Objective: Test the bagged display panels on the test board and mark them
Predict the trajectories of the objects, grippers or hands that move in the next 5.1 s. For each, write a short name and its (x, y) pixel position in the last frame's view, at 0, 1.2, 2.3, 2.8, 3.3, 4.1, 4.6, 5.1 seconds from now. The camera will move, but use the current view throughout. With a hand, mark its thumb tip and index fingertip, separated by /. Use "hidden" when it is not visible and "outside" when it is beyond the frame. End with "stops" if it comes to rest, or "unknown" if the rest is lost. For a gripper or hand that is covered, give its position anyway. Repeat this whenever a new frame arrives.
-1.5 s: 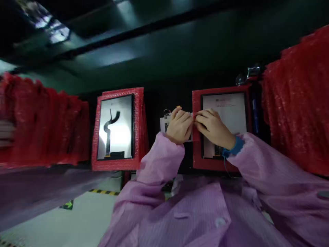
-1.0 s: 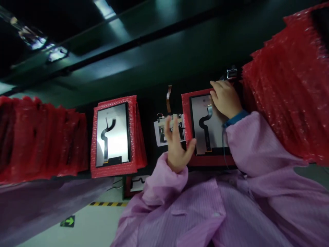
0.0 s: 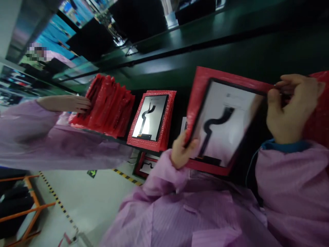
display panel with black flex cable: (150, 118) (150, 118) (220, 122) (216, 127) (241, 139) (236, 133) (235, 130) (235, 130)
red bubble-wrap bag: (151, 121) (151, 121) (217, 129) (216, 151) (242, 146) (235, 138) (234, 133) (234, 133)
orange ribbon cable: (204, 101) (204, 101) (204, 101) (204, 101) (204, 101) (202, 95) (191, 97) (207, 111)
left hand: (198, 140)/(195, 134) (241, 182)/(248, 182) (208, 143)/(207, 140) (198, 149)/(201, 140) (223, 154)/(223, 149) (204, 108)/(202, 99) (200, 98)/(201, 98) (208, 110)/(213, 110)
right hand: (272, 94)/(276, 80) (327, 193)/outside (315, 157)/(319, 140) (271, 100)/(280, 84) (274, 109)/(255, 111) (236, 127)/(244, 110) (224, 134)/(229, 114) (237, 115)/(239, 103)

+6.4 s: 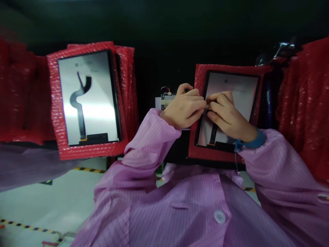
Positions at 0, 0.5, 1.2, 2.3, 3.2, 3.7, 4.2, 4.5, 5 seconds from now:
orange ribbon cable: hidden hidden (199, 101) (193, 93) stops
blue marker pen: (269, 103) (269, 103) (269, 103) (269, 103) (277, 105) (299, 171) (265, 157) (254, 153) (306, 189)
blue pen cap: hidden hidden hidden hidden hidden (237, 170) (193, 146) (196, 145) (195, 143)
left hand: (204, 109)/(198, 115) (206, 110)/(200, 114) (208, 104)/(205, 100) (188, 128)/(191, 114) (227, 149)/(235, 141) (256, 187)/(241, 176) (195, 150)/(193, 146) (198, 150)/(196, 145) (197, 148)/(195, 144)
right hand: (207, 112)/(206, 116) (205, 115)/(206, 116) (212, 117)/(210, 103) (232, 149)/(245, 124) (270, 122)/(268, 118) (273, 175)/(255, 176) (240, 143)/(243, 147) (232, 140)/(236, 149) (269, 162)/(266, 160)

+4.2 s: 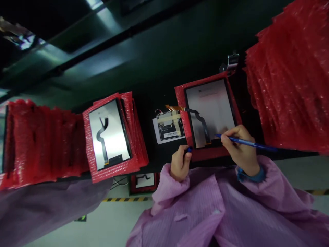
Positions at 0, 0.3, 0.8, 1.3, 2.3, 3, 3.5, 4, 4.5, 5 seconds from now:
blue marker pen: (246, 143) (238, 142) (279, 161) hidden outside (264, 152) (248, 152) (273, 127) (247, 110) (247, 110)
blue pen cap: (189, 150) (191, 148) (191, 147) (191, 147) (216, 165) (220, 165) (217, 166) (229, 145) (243, 124) hidden
left hand: (189, 152)/(189, 150) (191, 151)/(191, 149) (191, 151)/(191, 148) (191, 150)/(191, 145) (219, 171)/(222, 162) (224, 172)/(232, 163) (221, 170)/(219, 148) (201, 147)/(199, 134) (187, 135)/(182, 125) (193, 138)/(190, 126)
right hand: (222, 136)/(227, 139) (217, 136)/(224, 143) (245, 146)/(246, 145) unknown

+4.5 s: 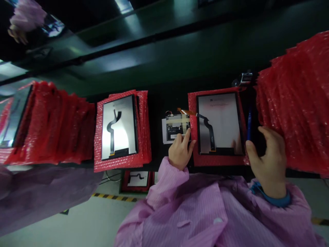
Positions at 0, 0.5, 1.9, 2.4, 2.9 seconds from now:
display panel with black flex cable: (220, 124) (220, 124) (187, 123) (187, 122) hidden
left hand: (194, 140)/(189, 129) (200, 144)/(198, 132) (174, 118)/(178, 101) (175, 120)/(179, 103) unknown
right hand: (250, 142)/(257, 126) (238, 149)/(240, 137) (196, 151)/(198, 132) (177, 173)/(179, 132) (180, 176)/(167, 144)

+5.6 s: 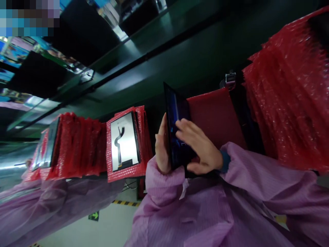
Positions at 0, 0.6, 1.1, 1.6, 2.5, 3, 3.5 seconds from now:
display panel with black flex cable: hidden (176, 128) (176, 116) (191, 120) (186, 120) (184, 120) hidden
right hand: (184, 163)/(175, 133) (190, 131)/(191, 117) (192, 131)/(191, 106) (176, 150)/(168, 107) unknown

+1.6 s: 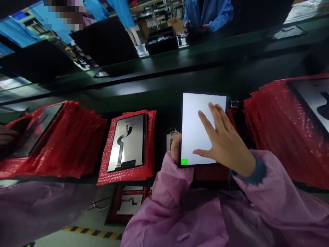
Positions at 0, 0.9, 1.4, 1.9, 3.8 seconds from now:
left hand: (180, 131)/(194, 131) (177, 134)/(187, 131) (174, 133)/(186, 128) unknown

